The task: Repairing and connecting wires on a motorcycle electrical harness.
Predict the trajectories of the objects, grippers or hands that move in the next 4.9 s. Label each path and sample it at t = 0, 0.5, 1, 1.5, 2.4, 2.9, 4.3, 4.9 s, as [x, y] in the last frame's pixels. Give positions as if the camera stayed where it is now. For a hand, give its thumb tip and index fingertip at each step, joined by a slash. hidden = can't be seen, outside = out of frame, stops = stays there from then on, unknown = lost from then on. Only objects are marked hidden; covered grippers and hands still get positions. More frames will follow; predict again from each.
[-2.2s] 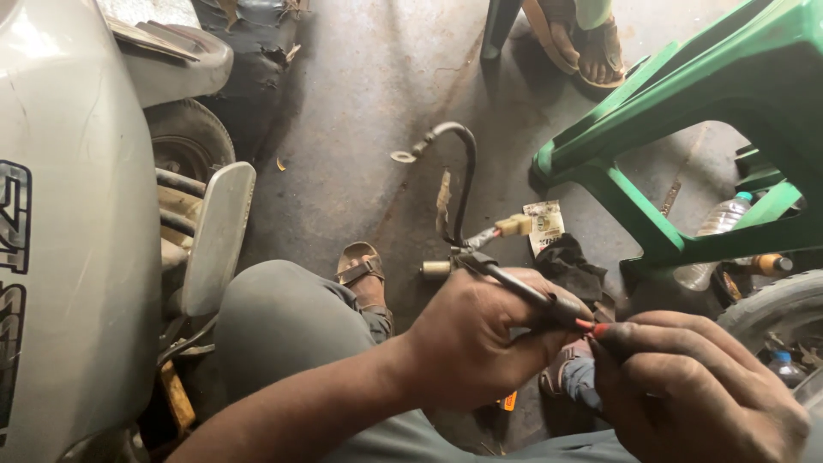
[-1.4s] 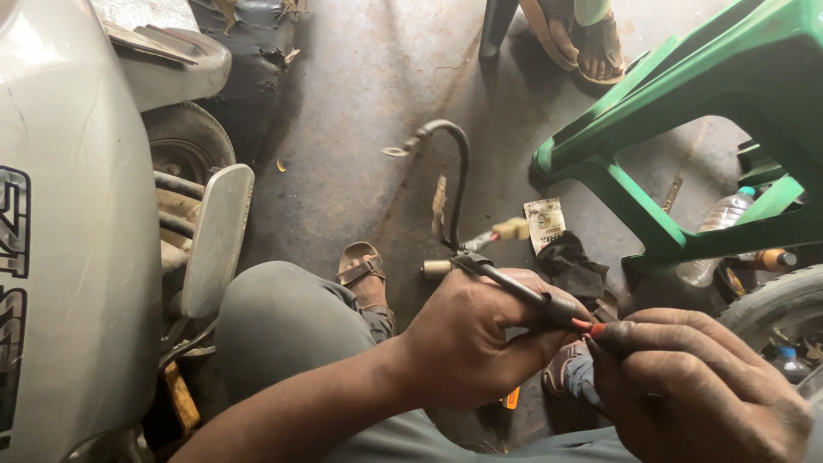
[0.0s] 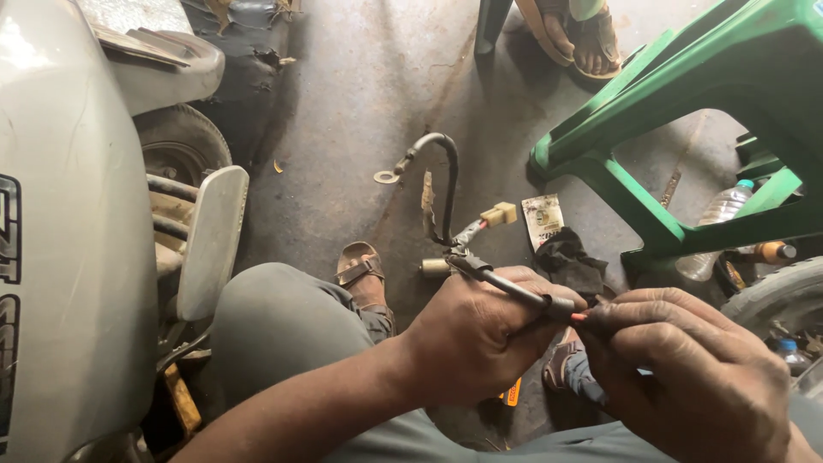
black wiring harness with connector and ring terminal: [473, 265] [472, 257] [464, 255] [468, 255] [462, 250] [460, 241] [468, 251] [442, 241]
left hand: [565, 330]/[576, 315] [557, 319]/[576, 303] [572, 314]/[573, 304] [576, 318]/[579, 304] [577, 308]/[580, 298] [570, 303]/[572, 300] [566, 304]/[563, 301] [556, 282]/[558, 277]
right hand: [579, 332]/[615, 343] [586, 312]/[597, 290] [576, 327]/[576, 312] [577, 317]/[583, 300] [581, 311]/[600, 297] [577, 321]/[591, 307] [564, 308]/[568, 301] [606, 276]/[613, 267]

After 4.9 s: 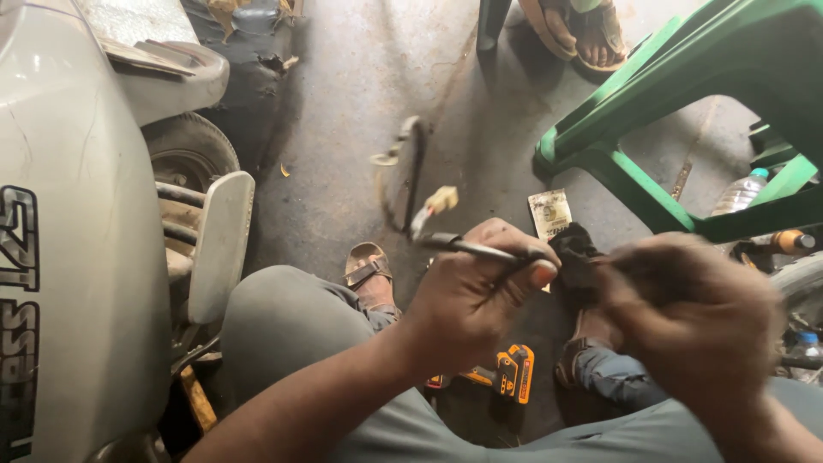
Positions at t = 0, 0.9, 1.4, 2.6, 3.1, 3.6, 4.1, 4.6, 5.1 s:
black wiring harness with connector and ring terminal: [440, 240] [443, 262] [496, 250] [520, 383] [521, 384] [514, 372] [517, 264] [551, 342] [566, 265]
left hand: [553, 278]/[556, 273] [545, 292]/[557, 292] [529, 253]/[556, 292] [544, 272]/[561, 271] [543, 269]/[559, 278] [506, 237]/[527, 247] [560, 272]/[554, 251] [540, 222]/[551, 209] [554, 243]/[564, 241]
right hand: [606, 271]/[613, 261] [615, 351]/[609, 328] [552, 298]/[571, 289] [582, 292]/[602, 282] [561, 290]/[577, 283] [606, 260]/[620, 245] [598, 271]/[598, 243] [598, 274]/[594, 252] [587, 260]/[583, 242]

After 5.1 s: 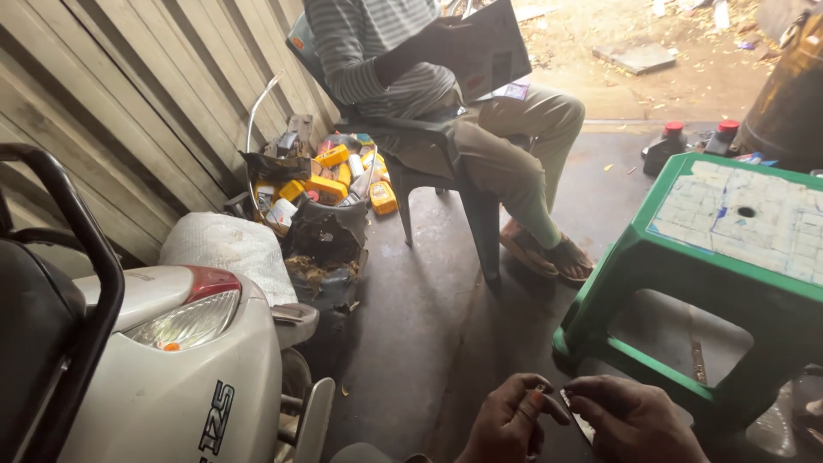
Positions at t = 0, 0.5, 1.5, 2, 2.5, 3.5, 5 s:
black wiring harness with connector and ring terminal: [556, 408] outside [541, 448] [537, 445] [537, 449] [529, 438] [498, 324]
small red strip: hidden [569, 437] [549, 438] [553, 445] [552, 449] [559, 451] hidden
left hand: [538, 391]/[551, 389] [540, 393]/[539, 387] [515, 389]/[529, 390] [524, 400]/[535, 401] [521, 398]/[534, 400] [495, 395]/[505, 391] [443, 305]/[453, 301]
right hand: [575, 402]/[571, 389] [563, 402]/[555, 398] [549, 405]/[544, 395] [548, 411]/[540, 405] [548, 408]/[543, 402] [555, 414]/[546, 406] [677, 304]/[665, 303]

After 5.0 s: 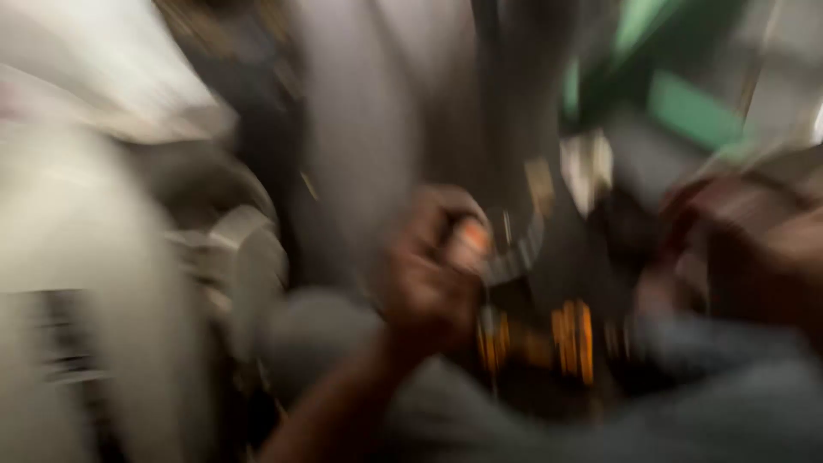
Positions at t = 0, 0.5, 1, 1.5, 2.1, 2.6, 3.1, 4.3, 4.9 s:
black wiring harness with connector and ring terminal: [512, 261] [387, 271] [425, 222] [517, 351] [528, 328] [520, 317] [541, 288] [481, 321] [467, 314]
left hand: [456, 247]/[465, 242] [304, 322]/[282, 293] [391, 239]/[385, 227] [484, 298]/[479, 299] [497, 320]/[507, 317] [485, 322]/[500, 319] [513, 340]/[518, 337] [497, 355]/[489, 342] [507, 365]/[510, 345]

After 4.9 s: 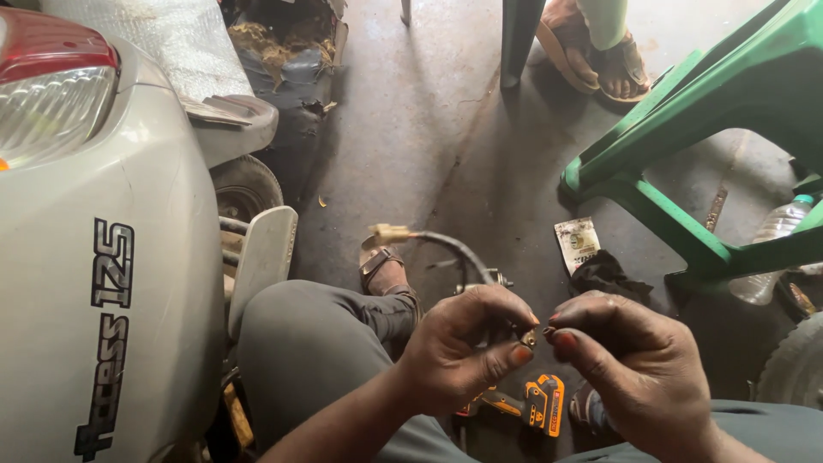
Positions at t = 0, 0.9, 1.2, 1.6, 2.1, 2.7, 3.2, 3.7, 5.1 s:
black wiring harness with connector and ring terminal: [476, 264] [479, 276] [472, 274] [470, 279] [479, 284] [472, 282] [483, 287] [479, 286] [490, 284]
left hand: [522, 357]/[530, 325] [523, 377]/[526, 354] [512, 376]/[517, 351] [522, 384]/[521, 359] [518, 394]/[519, 369] [520, 401]/[520, 378] [519, 406]/[521, 382] [510, 406]/[515, 379] [512, 395]/[517, 369]
right hand: [565, 344]/[557, 327] [548, 362]/[551, 353] [556, 365]/[558, 354] [546, 370]/[551, 361] [539, 383]/[550, 375] [537, 384]/[547, 371] [535, 385]/[550, 377] [544, 399]/[549, 385] [532, 381]/[546, 376]

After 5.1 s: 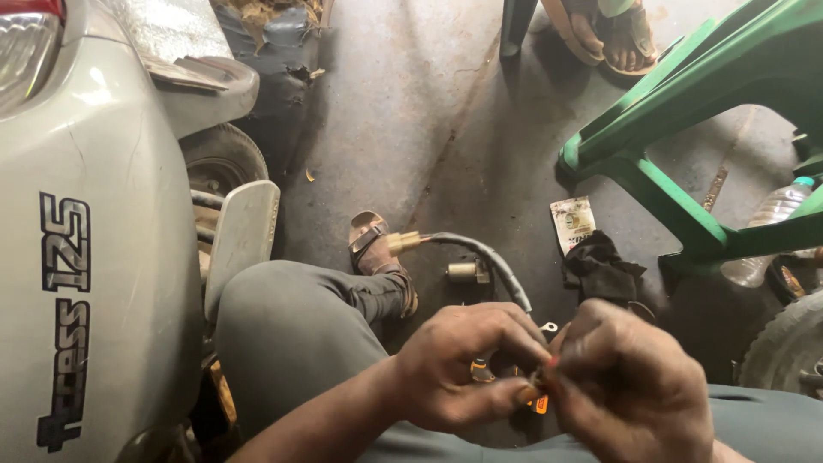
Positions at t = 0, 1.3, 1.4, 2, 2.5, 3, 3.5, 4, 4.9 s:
black wiring harness with connector and ring terminal: [505, 274] [514, 286] [513, 295] [507, 295] [505, 291] [529, 285] [520, 277] [538, 338] [580, 400]
left hand: [527, 394]/[533, 367] [528, 404]/[531, 376] [526, 413]/[529, 387] [526, 415]/[524, 394] [522, 409]/[526, 392] [522, 390]/[531, 361] [517, 374]/[528, 341] [520, 340]/[521, 314] [556, 311]/[561, 283]
right hand: [548, 379]/[565, 376] [554, 402]/[564, 389] [555, 413]/[559, 399] [555, 413]/[561, 392] [555, 413]/[562, 393] [539, 368]/[560, 358] [559, 359]/[565, 354] [562, 328]/[560, 314] [652, 314]/[633, 289]

